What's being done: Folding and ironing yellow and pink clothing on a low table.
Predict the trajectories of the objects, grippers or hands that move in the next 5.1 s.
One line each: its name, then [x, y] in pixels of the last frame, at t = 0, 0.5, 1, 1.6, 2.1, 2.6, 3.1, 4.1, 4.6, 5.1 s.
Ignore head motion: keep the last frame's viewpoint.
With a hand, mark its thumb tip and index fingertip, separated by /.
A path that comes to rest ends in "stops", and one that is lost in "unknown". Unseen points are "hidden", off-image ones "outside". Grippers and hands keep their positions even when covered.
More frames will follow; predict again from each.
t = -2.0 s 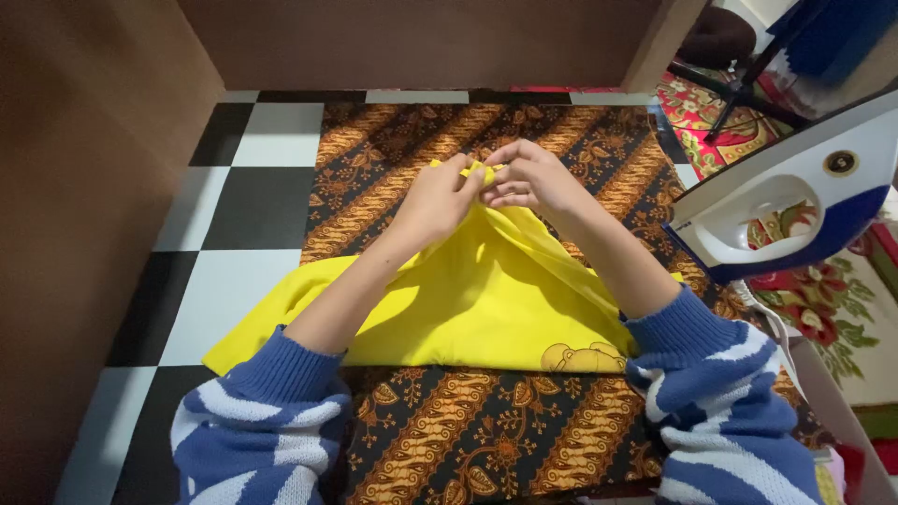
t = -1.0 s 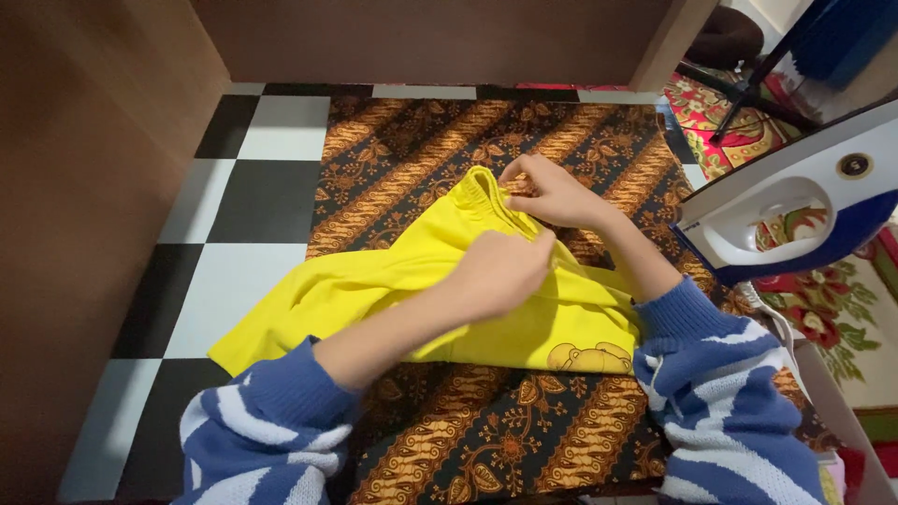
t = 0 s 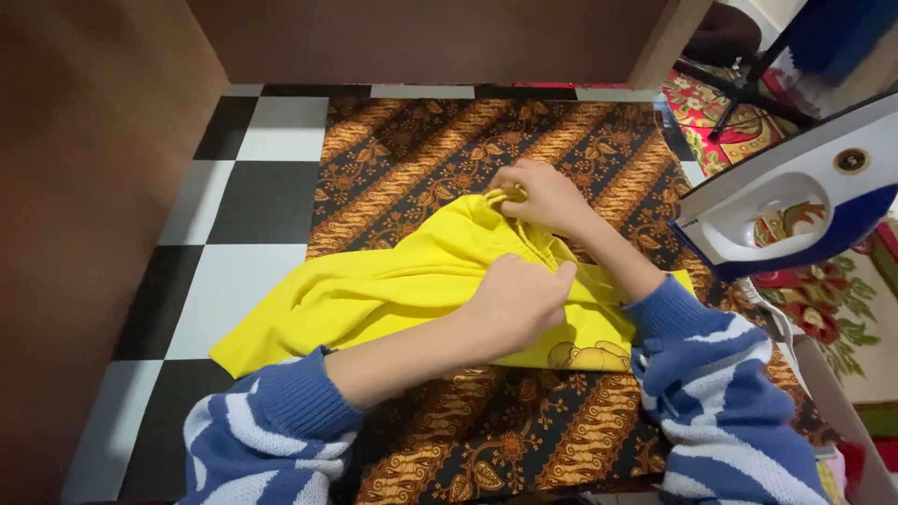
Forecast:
yellow shorts with bear print: [449, 288] [518, 241] [494, 257] [488, 265] [488, 264] [493, 267] [495, 262] [491, 257] [434, 215] [316, 209]
left hand: [554, 299]/[553, 282] [440, 149]/[437, 136] [416, 177]/[415, 175] [450, 235]/[442, 203] [435, 217]/[437, 202] [461, 231]/[469, 175] [473, 191]/[478, 169] [497, 184]/[497, 178] [370, 77]/[389, 95] [213, 14]/[250, 23]
right hand: [505, 206]/[497, 190] [698, 82]/[665, 77] [585, 138]/[579, 146] [546, 169]/[552, 165] [567, 149]/[553, 153] [561, 142]/[549, 141] [566, 125]/[555, 125] [543, 106]/[540, 108] [501, 228]/[487, 220] [435, 290]/[436, 276]

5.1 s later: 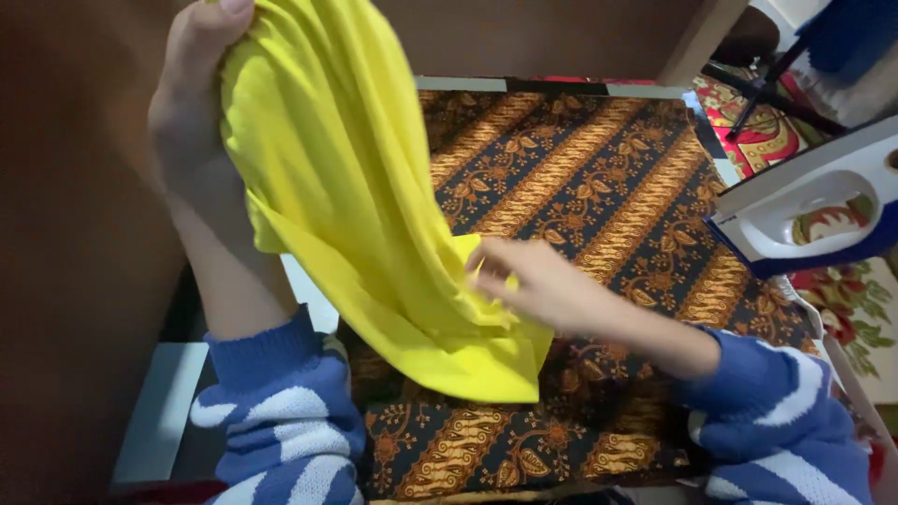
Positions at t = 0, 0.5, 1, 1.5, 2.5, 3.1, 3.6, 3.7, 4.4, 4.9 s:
yellow shorts with bear print: [372, 210] [377, 204] [551, 187] [533, 266] [519, 311] [549, 243] [512, 228] [500, 227] [623, 223] [564, 282]
left hand: [291, 17]/[321, 25] outside [273, 20]/[301, 18] [409, 104]/[418, 82] [424, 154]/[420, 153] [413, 52]/[416, 21] [358, 24]/outside [352, 38]/outside [335, 43]/[352, 15] [443, 128]/[427, 122]
right hand: [469, 293]/[469, 278] [495, 269]/[486, 268] [813, 163]/[795, 176] [751, 186]/[756, 186] [624, 265]/[647, 256] [822, 205]/[806, 210] [773, 256]/[781, 238] [718, 280]/[723, 258] unknown

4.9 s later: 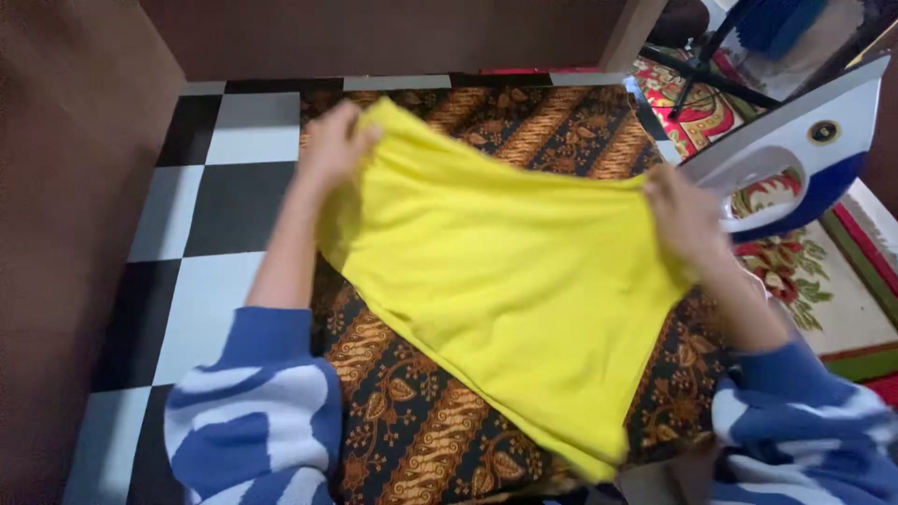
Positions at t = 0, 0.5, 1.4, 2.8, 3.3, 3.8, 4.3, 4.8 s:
yellow shorts with bear print: [512, 274] [503, 283] [504, 286] [510, 275] [506, 279] [506, 276] [490, 288] [481, 290]
left hand: [375, 126]/[358, 121] [386, 138]/[368, 126] [413, 135]/[379, 109] [330, 193]/[317, 197] [322, 200]/[303, 202] [324, 211]/[295, 196] [468, 153]/[463, 142] [493, 185]/[479, 175]
right hand: [653, 183]/[658, 175] [630, 203]/[639, 196] [626, 229]/[636, 212] [573, 477]/[562, 441] [594, 475]/[584, 444] [576, 484]/[562, 458] [561, 255]/[562, 238] [605, 230]/[618, 208]

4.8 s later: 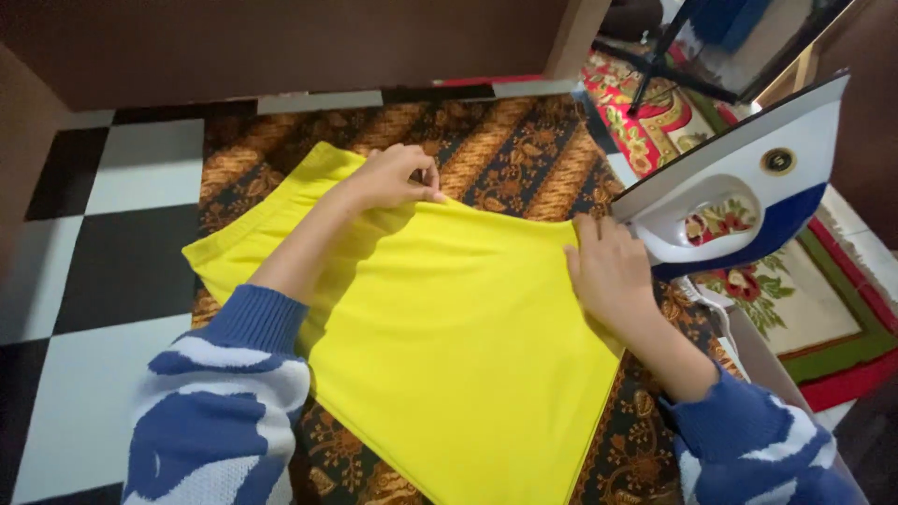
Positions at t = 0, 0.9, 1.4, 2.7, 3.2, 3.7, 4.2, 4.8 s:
yellow shorts with bear print: [435, 323] [428, 328] [421, 317] [425, 303] [413, 321] stops
left hand: [443, 200]/[428, 188] [482, 207]/[466, 196] [503, 211]/[487, 196] [573, 235]/[566, 209] [508, 278]/[519, 269] [501, 285]/[508, 274] [502, 282]/[506, 270] [509, 297]/[506, 288]
right hand: [570, 249]/[583, 223] [584, 246]/[604, 239] [597, 268]/[616, 259] [606, 289]/[632, 261] [595, 320]/[608, 293] [594, 335]/[598, 307] [601, 332]/[605, 305] [573, 306]/[574, 298]

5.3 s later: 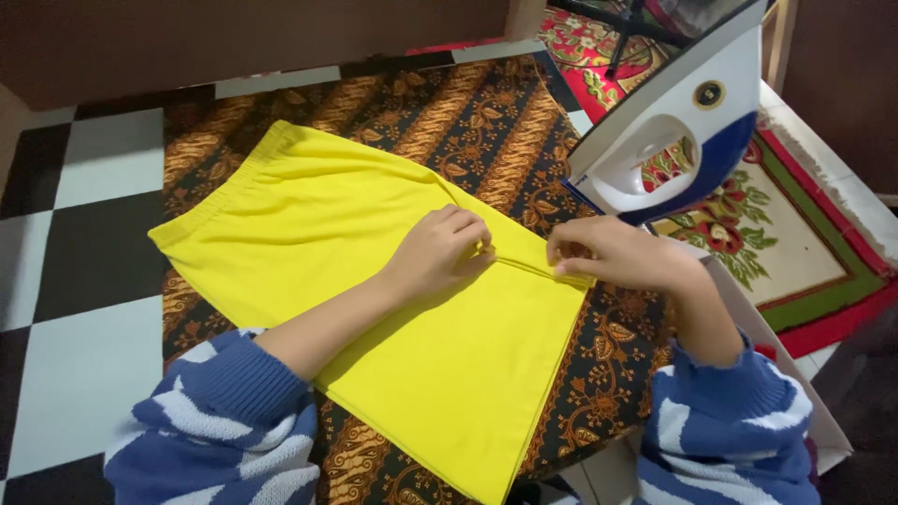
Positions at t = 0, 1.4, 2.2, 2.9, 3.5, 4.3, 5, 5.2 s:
yellow shorts with bear print: [400, 295] [394, 303] [412, 283] [395, 295] [448, 332] [445, 314] [467, 334] [497, 328]
left hand: [491, 258]/[480, 248] [476, 238]/[466, 228] [225, 241]/[188, 222] [231, 243]/[207, 221] [366, 347]/[362, 319] [318, 304]/[276, 283] [367, 360]/[360, 328] [455, 434]/[460, 390]
right hand: [560, 275]/[558, 260] [532, 238]/[534, 227] [385, 172]/[357, 153] [340, 123]/[320, 110] [471, 220]/[450, 205] [401, 171]/[370, 150] [491, 183]/[478, 157] [580, 222]/[569, 199]

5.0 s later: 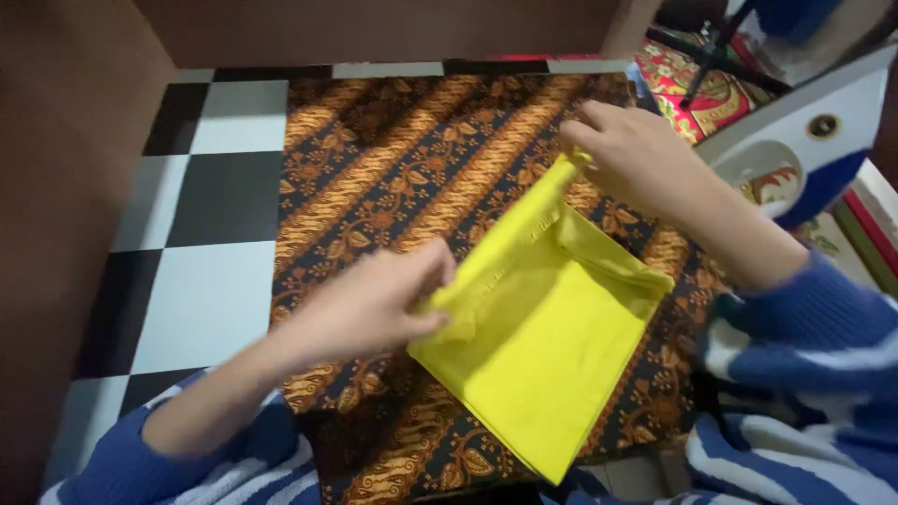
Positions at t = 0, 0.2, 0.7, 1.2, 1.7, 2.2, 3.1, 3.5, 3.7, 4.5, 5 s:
yellow shorts with bear print: [540, 316] [571, 315] [575, 320] [570, 319] [570, 330] [522, 242] [484, 260] [490, 261] [427, 243] [199, 183] [221, 213]
left hand: [446, 320]/[442, 290] [519, 405]/[530, 364] [567, 474]/[596, 451] [579, 400]/[563, 365] [581, 244]/[551, 234] [483, 188]/[475, 142] [454, 238]/[432, 218] [449, 256]/[441, 198] [372, 223]/[373, 168] [199, 183]/[146, 147] [159, 127]/[133, 142]
right hand: [582, 177]/[576, 150] [668, 228]/[662, 203] [688, 273]/[689, 254] [678, 262]/[682, 245] [656, 262]/[642, 245] [580, 134]/[566, 110] [525, 244]/[524, 249] [522, 277]/[514, 216] [470, 264]/[463, 178] [256, 238]/[270, 190] [245, 181]/[269, 141]

